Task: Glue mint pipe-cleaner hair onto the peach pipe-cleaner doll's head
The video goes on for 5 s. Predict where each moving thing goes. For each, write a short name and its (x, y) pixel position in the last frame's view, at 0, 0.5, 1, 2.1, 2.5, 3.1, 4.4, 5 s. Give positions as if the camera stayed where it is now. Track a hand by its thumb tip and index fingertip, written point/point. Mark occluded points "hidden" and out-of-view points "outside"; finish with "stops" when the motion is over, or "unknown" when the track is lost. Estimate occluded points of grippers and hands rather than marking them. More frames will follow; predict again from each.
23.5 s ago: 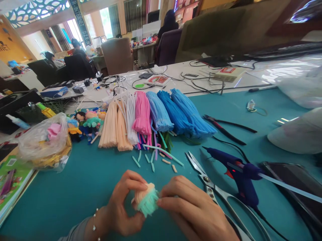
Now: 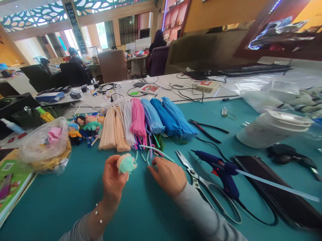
peach pipe-cleaner doll with mint hair: (127, 164) (131, 166) (137, 173) (142, 177) (141, 177) (140, 179) stops
short mint pipe-cleaner piece: (148, 164) (152, 161) (148, 173) hidden hidden hidden hidden hidden
left hand: (126, 170)/(120, 159) (132, 171)/(125, 161) (138, 181)/(132, 169) (139, 184)/(143, 175) (138, 184)/(146, 177) (140, 186)/(143, 178) (142, 189)/(143, 181) (141, 188)/(146, 182)
right hand: (151, 165)/(152, 166) (158, 163)/(156, 167) (156, 170)/(152, 176) (154, 175)/(148, 182) (153, 175)/(147, 181) (154, 177)/(147, 180) (155, 180)/(152, 187) (152, 178)/(151, 190)

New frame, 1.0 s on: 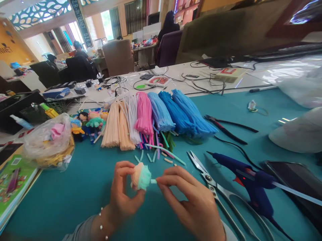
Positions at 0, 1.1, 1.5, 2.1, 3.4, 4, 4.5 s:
peach pipe-cleaner doll with mint hair: (141, 177) (146, 183) (146, 183) (144, 185) (146, 188) stops
left hand: (141, 186)/(135, 173) (143, 190)/(148, 182) (141, 189)/(151, 184) (145, 193)/(147, 185) (146, 197)/(147, 189) (145, 196)/(151, 190) (144, 195)/(149, 187)
right hand: (164, 177)/(158, 185) (161, 183)/(153, 189) (160, 183)/(152, 188) (160, 185)/(152, 188) (161, 189)/(158, 198) (158, 187)/(157, 199) (162, 184)/(165, 196)

